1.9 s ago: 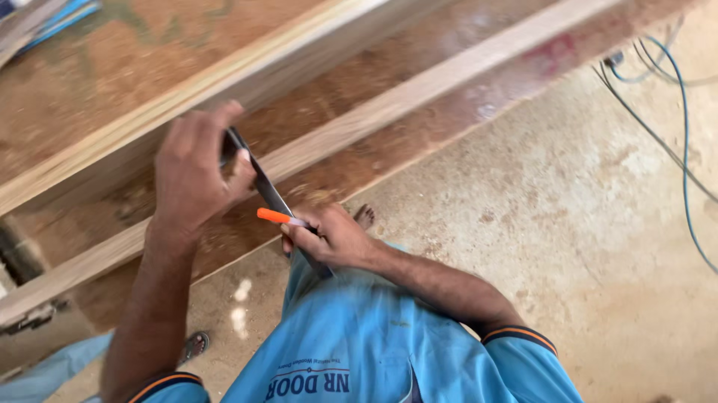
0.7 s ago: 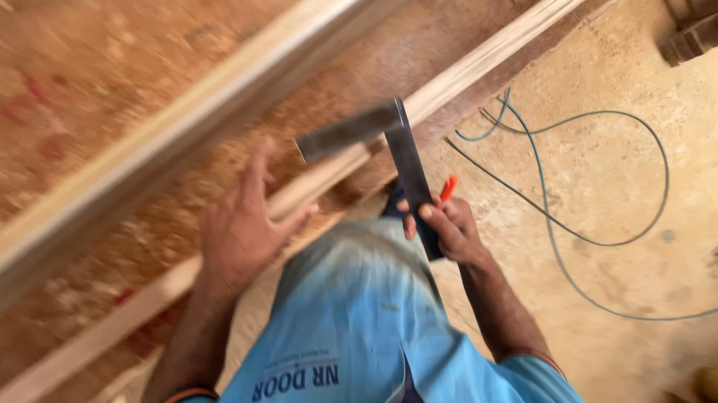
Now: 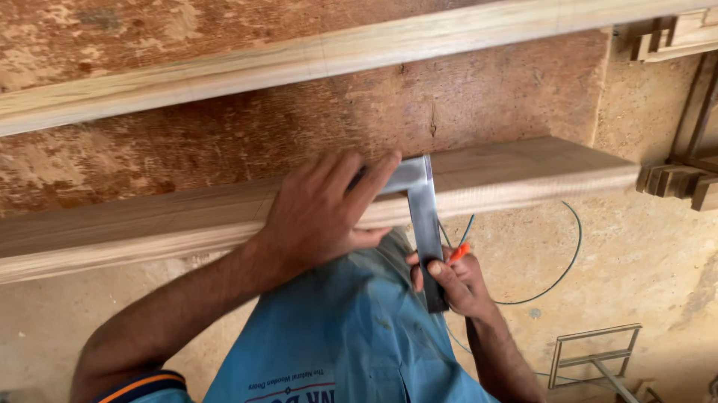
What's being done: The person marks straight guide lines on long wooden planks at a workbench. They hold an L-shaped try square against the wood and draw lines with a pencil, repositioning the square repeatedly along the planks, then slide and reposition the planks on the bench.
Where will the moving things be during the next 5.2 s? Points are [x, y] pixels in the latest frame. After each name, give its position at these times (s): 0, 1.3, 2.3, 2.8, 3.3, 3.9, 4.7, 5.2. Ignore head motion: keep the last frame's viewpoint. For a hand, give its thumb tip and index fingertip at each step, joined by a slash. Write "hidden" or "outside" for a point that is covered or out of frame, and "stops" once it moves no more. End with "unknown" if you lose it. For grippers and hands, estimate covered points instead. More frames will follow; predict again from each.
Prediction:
small steel try square: [422, 204] [443, 225] [520, 209] [515, 209] [520, 191] [321, 161] outside outside
pen with orange cap: [455, 256] [523, 272] [616, 268] [601, 251] [671, 273] [468, 196] [450, 152] [396, 150]
brown knotty wooden plank: [224, 218] [224, 218] [224, 218] [224, 218] [224, 218] [162, 204] [110, 167] [63, 171]
left hand: [385, 241]/[390, 155] [408, 247]/[424, 175] [505, 229]/[517, 152] [503, 223]/[514, 149] [502, 205]/[508, 133] [271, 171]/[243, 141] [1, 272]/[10, 270] outside
right hand: [433, 263]/[412, 259] [462, 221]/[478, 223] [566, 201]/[582, 217] [546, 195]/[559, 202] [678, 210]/[662, 194] [435, 191]/[454, 143] [415, 142]/[417, 106] [367, 145]/[371, 113]

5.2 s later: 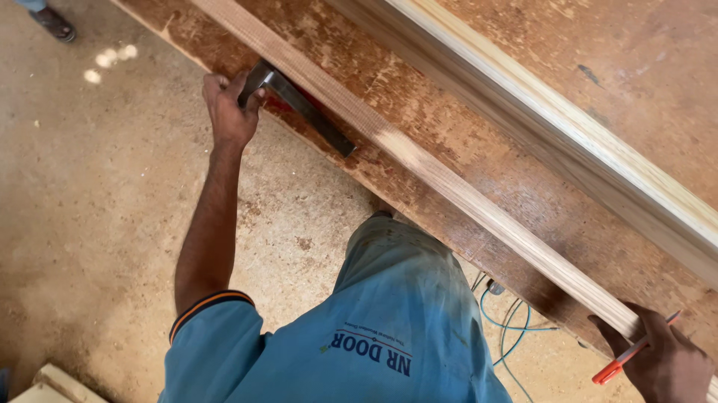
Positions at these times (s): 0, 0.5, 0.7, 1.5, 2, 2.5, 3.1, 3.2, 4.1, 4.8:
small steel try square: [294, 98] [304, 112] [318, 131] stops
pen with orange cap: [634, 350] [637, 390] outside outside outside outside outside outside outside outside
brown knotty wooden plank: [376, 132] [383, 140] [387, 150] [481, 257] [604, 362] outside outside outside outside outside
left hand: [265, 90]/[248, 70] [265, 75]/[252, 55] [255, 64]/[231, 37] [341, 188]/[353, 156] [399, 273]/[405, 210] [564, 353]/[566, 296] outside/[712, 361] outside outside outside
right hand: [601, 322]/[631, 308] [638, 346]/[669, 331] [647, 359]/[687, 349] outside outside outside outside outside outside outside

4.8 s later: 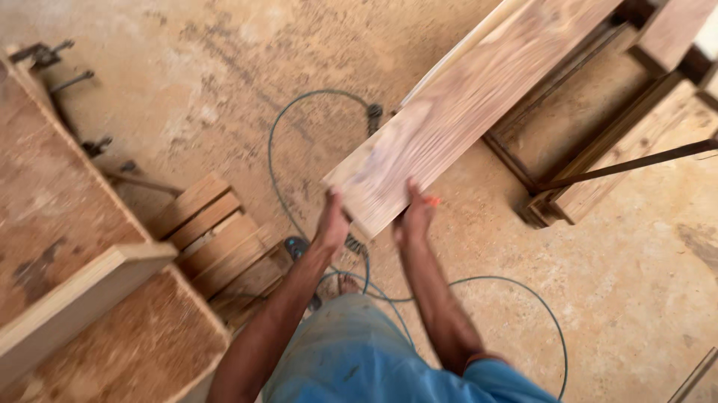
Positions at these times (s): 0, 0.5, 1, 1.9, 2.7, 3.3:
pen with orange cap: [432, 201] hidden hidden outside outside outside
brown knotty wooden plank: [482, 90] [445, 95] hidden hidden hidden hidden
pale yellow wooden plank: [67, 313] [67, 313] [67, 313] [20, 323] outside [59, 402]
left hand: [336, 189]/[352, 182] [214, 331]/[221, 312] outside outside outside outside
right hand: [419, 173]/[419, 168] [469, 80]/[470, 85] unknown

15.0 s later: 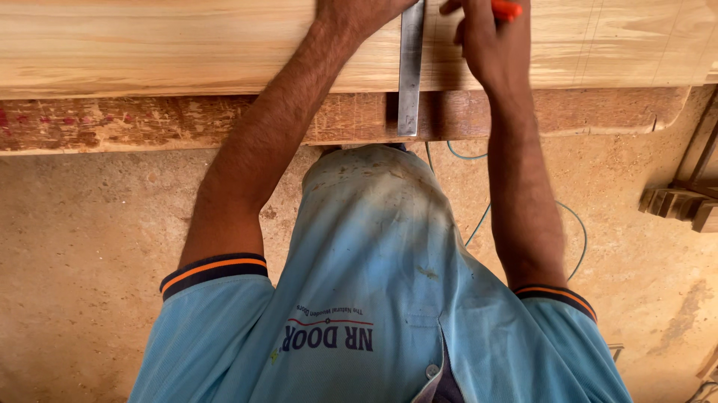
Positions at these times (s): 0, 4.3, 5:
small steel try square: hidden [379, 20] outside
pen with orange cap: [503, 9] [455, 116] outside
right hand: outside/[449, 8] [462, 128]/[454, 85] outside

